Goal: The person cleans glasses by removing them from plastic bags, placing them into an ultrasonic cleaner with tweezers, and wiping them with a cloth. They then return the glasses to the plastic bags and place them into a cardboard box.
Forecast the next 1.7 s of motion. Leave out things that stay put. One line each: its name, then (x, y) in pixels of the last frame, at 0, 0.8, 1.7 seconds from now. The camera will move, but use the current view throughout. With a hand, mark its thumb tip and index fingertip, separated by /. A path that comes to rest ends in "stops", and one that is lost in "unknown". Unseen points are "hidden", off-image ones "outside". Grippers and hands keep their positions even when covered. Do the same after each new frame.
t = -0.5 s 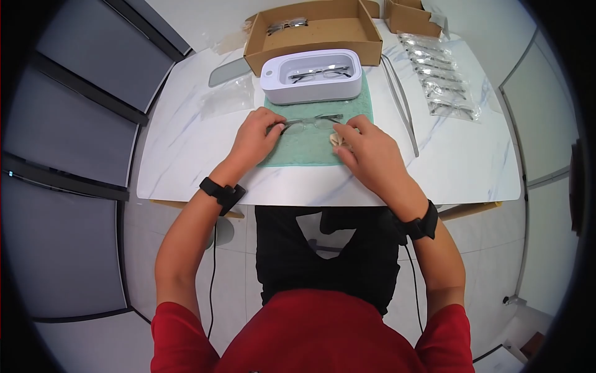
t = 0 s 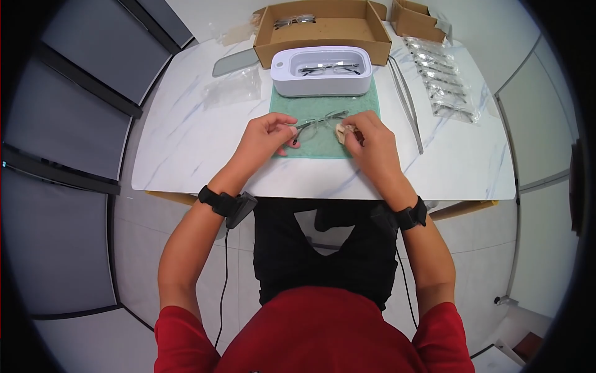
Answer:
clear-framed glasses: (321, 122) (317, 134) (309, 116)
small beige wiping cloth: (345, 133) (324, 128) (334, 127)
left hand: (294, 130)/(296, 125) (298, 142)/(304, 142) (281, 139)/(288, 140)
right hand: (347, 134)/(345, 126) (339, 117)/(339, 110) (347, 126)/(346, 116)

